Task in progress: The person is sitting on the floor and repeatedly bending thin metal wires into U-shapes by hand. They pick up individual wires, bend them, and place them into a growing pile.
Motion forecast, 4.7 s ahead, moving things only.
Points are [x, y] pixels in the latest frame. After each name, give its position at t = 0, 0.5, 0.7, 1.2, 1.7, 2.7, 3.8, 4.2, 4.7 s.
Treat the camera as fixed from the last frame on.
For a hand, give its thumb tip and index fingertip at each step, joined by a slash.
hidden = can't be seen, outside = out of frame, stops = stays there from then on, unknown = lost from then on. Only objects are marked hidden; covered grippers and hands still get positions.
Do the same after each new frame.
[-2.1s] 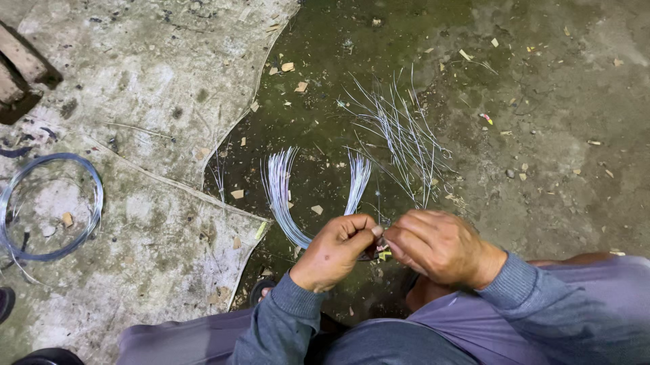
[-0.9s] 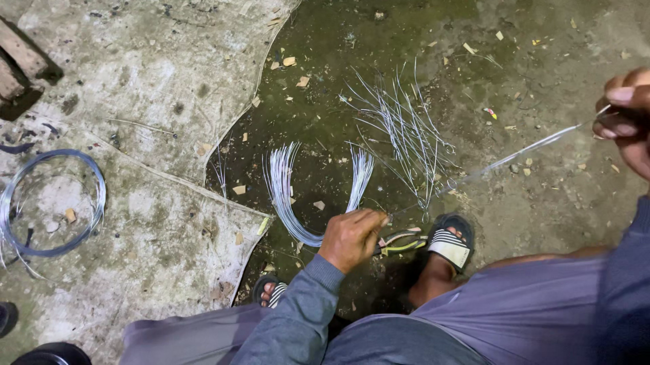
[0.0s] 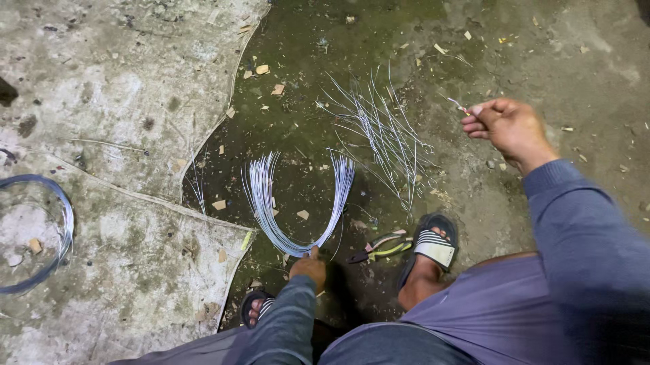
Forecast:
thin silver wire: hidden hidden hidden hidden hidden hidden [319, 269] [348, 313] [331, 210]
left hand: [318, 273]/[317, 267] [319, 288]/[319, 276] [320, 273]/[319, 265] [322, 262]/[321, 259] [337, 252]/[344, 238] [292, 182]/[273, 163] [220, 215]/[227, 199] [244, 209]/[251, 192] [316, 219]/[321, 208]
right hand: [477, 107]/[470, 110] [437, 167]/[444, 147] [426, 168]/[432, 145] [430, 174]/[430, 150] [419, 184]/[418, 161] [396, 198]/[399, 180] [363, 205]/[348, 180] [346, 269]/[332, 266] [350, 214]/[343, 192]

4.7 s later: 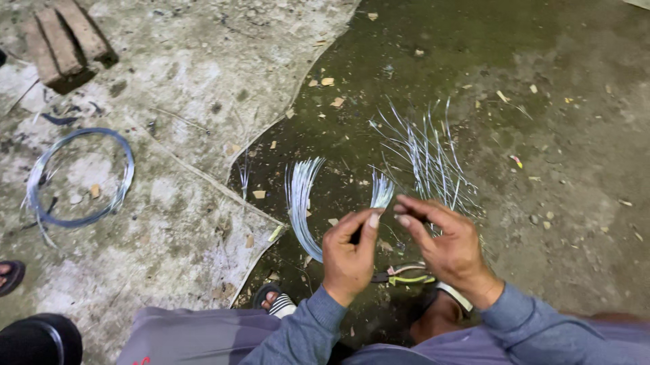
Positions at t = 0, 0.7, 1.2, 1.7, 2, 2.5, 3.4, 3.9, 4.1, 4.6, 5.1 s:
thin silver wire: [388, 215] [402, 228] [403, 226] [390, 220] [393, 315] [364, 250] [365, 252] [369, 244] [374, 214] [384, 206] [354, 203]
left hand: [374, 219]/[379, 211] [398, 234]/[398, 227] [399, 231]/[401, 227] [377, 213]/[386, 209] [340, 201]/[352, 197] [339, 201]/[351, 199] [199, 259]/[216, 253] [201, 244]/[217, 244] [229, 208]/[240, 206] [410, 237]/[401, 216] [406, 238]/[408, 238]
right hand: [404, 223]/[401, 202] [409, 226]/[410, 221] [410, 227]/[413, 212] [399, 235]/[403, 201] [370, 261]/[366, 252] [371, 258]/[368, 256] [455, 263]/[460, 251] [456, 258]/[461, 249] [454, 240]/[454, 235] [424, 234]/[427, 233] [417, 245]/[412, 247]

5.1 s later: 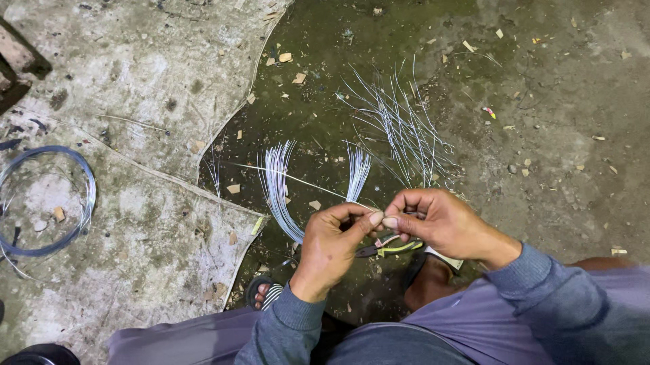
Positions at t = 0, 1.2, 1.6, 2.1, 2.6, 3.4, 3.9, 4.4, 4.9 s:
thin silver wire: [320, 189] [361, 201] [336, 168] [371, 212] [318, 158] [372, 213] [392, 222] [481, 174] [457, 159]
left hand: [376, 217]/[380, 216] [376, 221]/[378, 235] [374, 223]/[369, 226] [378, 233]/[381, 245] [381, 232]/[377, 229] [367, 224]/[363, 190] [372, 231]/[379, 218] [370, 231]/[373, 222] [333, 218]/[334, 218]
right hand: [390, 222]/[386, 224] [392, 238]/[387, 227] [395, 221]/[386, 224] [395, 250]/[389, 238] [397, 230]/[393, 235] [388, 228]/[386, 218] [404, 224]/[424, 227] [561, 123]/[583, 153] [479, 143]/[486, 154]

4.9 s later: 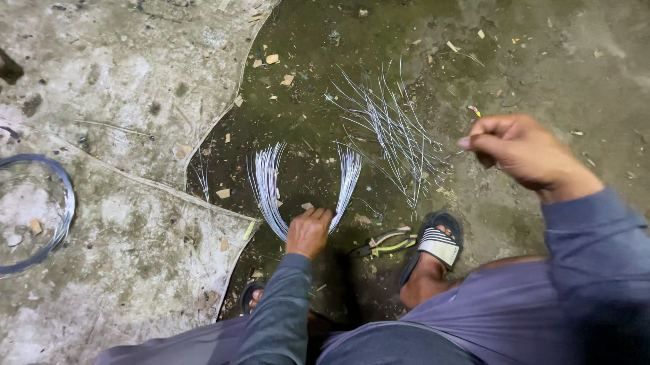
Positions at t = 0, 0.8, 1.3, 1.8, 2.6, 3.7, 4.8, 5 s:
thin silver wire: hidden hidden hidden [315, 213] [383, 211] [367, 294] [361, 188] [365, 194]
left hand: [325, 220]/[325, 220] [304, 235]/[302, 239] [304, 233]/[304, 236] [312, 213]/[309, 211] [362, 205]/[357, 202] [258, 179]/[269, 165] [351, 192]/[353, 187] [360, 196]/[362, 193]
right hand: [467, 141]/[474, 152] [433, 163]/[445, 142] [412, 193]/[408, 173] [418, 189]/[413, 171] [411, 150]/[402, 130] [372, 221]/[360, 210] [373, 188]/[370, 170] [373, 190]/[369, 170]

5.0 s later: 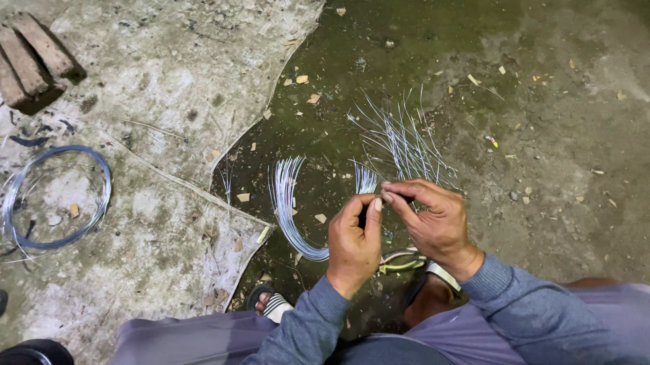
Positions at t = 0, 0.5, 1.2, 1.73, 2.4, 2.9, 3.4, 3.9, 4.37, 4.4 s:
thin silver wire: [382, 201] [348, 225] [348, 215] [344, 212] [345, 187] [355, 190] [342, 181] [345, 173] [383, 208] [382, 198]
left hand: [378, 202]/[380, 200] [313, 179]/[325, 181] [239, 179]/[254, 180] [195, 178]/[215, 185] [294, 194]/[278, 187] [398, 213]/[398, 207] [388, 209]/[390, 204] [388, 211]/[388, 209] [391, 224]/[389, 239] [391, 225]/[392, 240]
right hand: [390, 197]/[388, 178] [357, 238]/[354, 224] [406, 226]/[411, 218] [424, 226]/[432, 216] [418, 206]/[419, 204] [407, 221]/[407, 220] [407, 214]/[399, 219] [399, 214]/[398, 218] [405, 240]/[403, 229] [405, 243]/[403, 232]

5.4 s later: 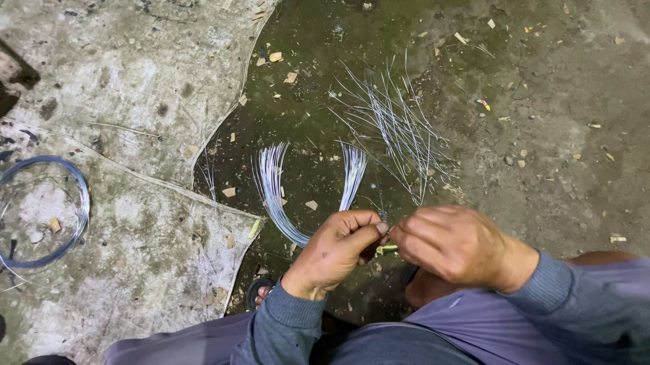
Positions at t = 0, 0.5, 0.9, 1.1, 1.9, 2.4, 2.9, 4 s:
thin silver wire: [382, 203] [322, 131] [348, 154] [377, 208] [388, 215] [456, 183] [591, 108] hidden
left hand: [384, 225]/[383, 245] [388, 219]/[382, 217] [381, 217]/[378, 224] [380, 227]/[377, 243] [374, 221]/[376, 215] [374, 224]/[374, 222] [357, 229]/[358, 223] [314, 244]/[314, 243]
right hand: [399, 243]/[395, 229] [402, 216]/[399, 221] [393, 219]/[391, 219] [392, 238]/[393, 228] [400, 215]/[413, 221] [513, 156]/[522, 164] [640, 75]/[642, 94] [429, 182]/[434, 160]

